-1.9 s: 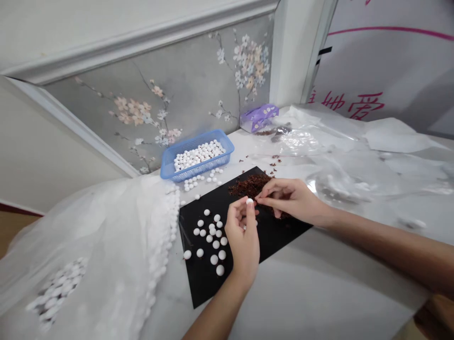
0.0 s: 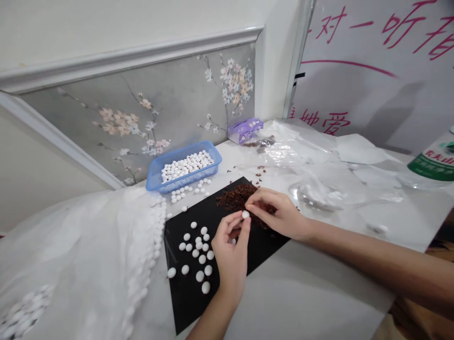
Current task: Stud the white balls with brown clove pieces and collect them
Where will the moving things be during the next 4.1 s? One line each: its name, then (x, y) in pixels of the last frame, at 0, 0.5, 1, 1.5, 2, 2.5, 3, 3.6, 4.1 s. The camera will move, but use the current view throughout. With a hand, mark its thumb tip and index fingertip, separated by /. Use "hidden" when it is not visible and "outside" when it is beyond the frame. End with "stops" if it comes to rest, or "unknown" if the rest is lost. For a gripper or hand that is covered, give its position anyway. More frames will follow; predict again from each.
white ball: (245, 214) (245, 216) (245, 216) (245, 216) (246, 217) (246, 218) (193, 201) (186, 210) (179, 218)
left hand: (248, 219)/(243, 215) (246, 220)/(245, 216) (245, 220)/(245, 216) (246, 220)/(245, 216) (247, 222)/(246, 217) (248, 220)/(248, 217) (196, 201)/(192, 201) (185, 216)/(181, 208) (171, 213)/(175, 209)
right hand: (249, 206)/(248, 209) (249, 209)/(248, 212) (248, 220)/(245, 213) (248, 220)/(249, 215) (248, 221)/(251, 218) (248, 221)/(253, 220) (254, 212)/(255, 212) (256, 214)/(255, 219) (256, 215)/(252, 214)

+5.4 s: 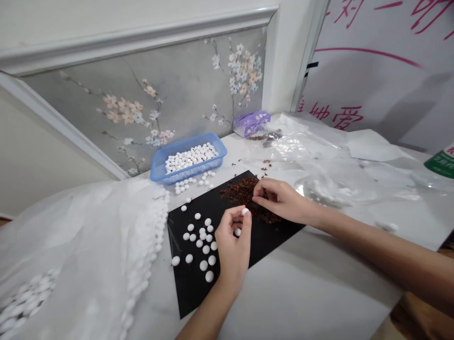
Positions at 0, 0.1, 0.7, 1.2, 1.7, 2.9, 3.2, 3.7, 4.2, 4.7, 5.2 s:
left hand: (250, 213)/(249, 211) (249, 213)/(249, 210) (243, 211)/(244, 205) (240, 210)/(240, 205) (238, 210)/(239, 205) (238, 210)/(239, 205) (238, 210)/(238, 204) (252, 213)/(248, 210) (253, 216)/(253, 207) (250, 215)/(248, 200) (249, 215)/(247, 201)
right hand: (256, 199)/(257, 200) (255, 197)/(258, 199) (251, 202)/(252, 200) (259, 209)/(253, 207) (262, 217)/(258, 221) (254, 219)/(252, 219) (253, 215)/(251, 220) (257, 200)/(257, 203) (256, 205)/(254, 208) (254, 214)/(250, 206) (255, 213)/(250, 210)

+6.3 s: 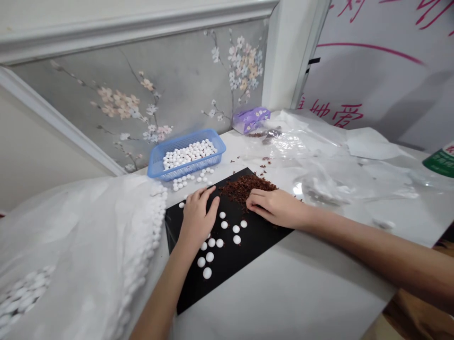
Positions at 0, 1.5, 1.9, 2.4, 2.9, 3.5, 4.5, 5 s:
white ball: hidden (251, 203) (247, 202) (246, 203) (246, 204) (242, 194) (214, 209) (214, 209)
brown clove piece: hidden (253, 191) (252, 199) (250, 200) hidden hidden hidden hidden
left hand: (216, 198)/(217, 188) (248, 206)/(249, 198) (246, 206)/(246, 199) (245, 207)/(245, 200) (246, 206)/(246, 201) (242, 197)/(242, 193) (184, 195)/(186, 189) (177, 197)/(182, 193)
right hand: (251, 205)/(250, 210) (257, 190)/(255, 192) (254, 199)/(253, 201) (252, 200)/(253, 200) (251, 203)/(252, 202) (250, 198)/(253, 199) (252, 204)/(248, 207) (252, 204)/(246, 208)

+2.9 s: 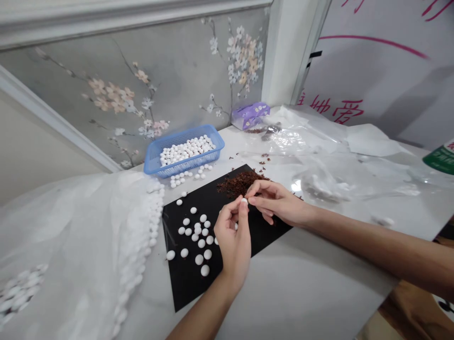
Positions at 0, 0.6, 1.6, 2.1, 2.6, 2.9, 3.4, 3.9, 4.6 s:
white ball: (244, 202) (241, 192) (212, 206) stops
white ball: hidden hidden hidden hidden (221, 184) (250, 208) (244, 203) stops
brown clove piece: hidden hidden hidden hidden (246, 189) (247, 187) (248, 191) (247, 200) hidden
left hand: (245, 203)/(244, 199) (240, 194)/(240, 190) (181, 192)/(183, 186) (173, 195)/(179, 190) (220, 185)/(218, 182) (252, 208)/(247, 200) (244, 206)/(241, 200) stops
right hand: (249, 200)/(250, 200) (248, 196)/(251, 197) (250, 201)/(246, 205) (250, 202)/(244, 205) (251, 188)/(248, 187) (253, 187)/(253, 185) (251, 191)/(249, 195) (249, 197)/(248, 203) (248, 202)/(249, 204)

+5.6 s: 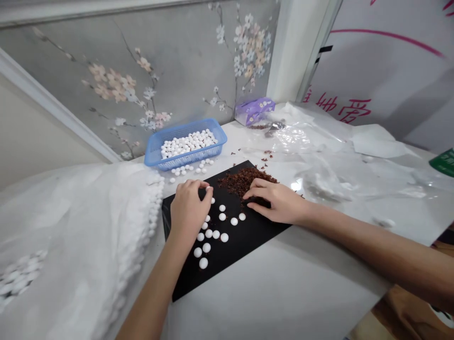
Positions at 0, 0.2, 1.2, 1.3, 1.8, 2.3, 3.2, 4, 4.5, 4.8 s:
white ball: hidden hidden hidden (196, 179) (255, 202) (252, 200) (247, 200) (247, 201) (248, 199) (227, 190)
brown clove piece: hidden hidden (249, 194) (248, 193) (254, 182) (251, 188) (248, 194) hidden hidden hidden
left hand: (211, 188)/(211, 190) (206, 190)/(206, 192) (184, 180)/(188, 178) (197, 178)/(198, 176) (258, 207)/(257, 202) (253, 204)/(251, 200) (248, 201)/(248, 197) (248, 203)/(250, 199) (249, 202)/(249, 198) (225, 191)/(226, 195)
right hand: (252, 203)/(244, 201) (252, 201)/(250, 206) (255, 194)/(251, 196) (254, 195)/(251, 195) (259, 184)/(252, 183) (256, 189)/(253, 190) (252, 203)/(251, 195) (252, 206)/(253, 202) (253, 205)/(252, 199) (255, 212)/(249, 210)

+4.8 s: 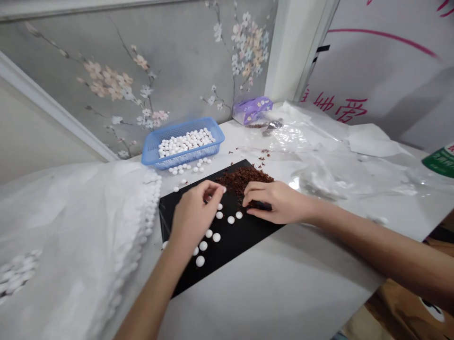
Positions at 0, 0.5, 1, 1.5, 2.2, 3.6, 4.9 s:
white ball: (176, 189) (176, 190) (177, 190) (191, 193) (201, 192) (195, 201) (195, 201)
white ball: (223, 189) (200, 204) stops
brown clove piece: hidden hidden hidden hidden (243, 209) (246, 229) hidden
left hand: (221, 190)/(222, 194) (190, 192)/(189, 193) (178, 192)/(179, 189) (196, 193)/(194, 182) (203, 194)/(203, 190) (243, 236)/(247, 234) (238, 236)/(242, 235)
right hand: (251, 210)/(245, 209) (255, 210)/(247, 215) (248, 202)/(244, 207) (246, 213)/(244, 216) (247, 209)/(246, 212) (251, 225)/(246, 229) (246, 243)/(239, 240)

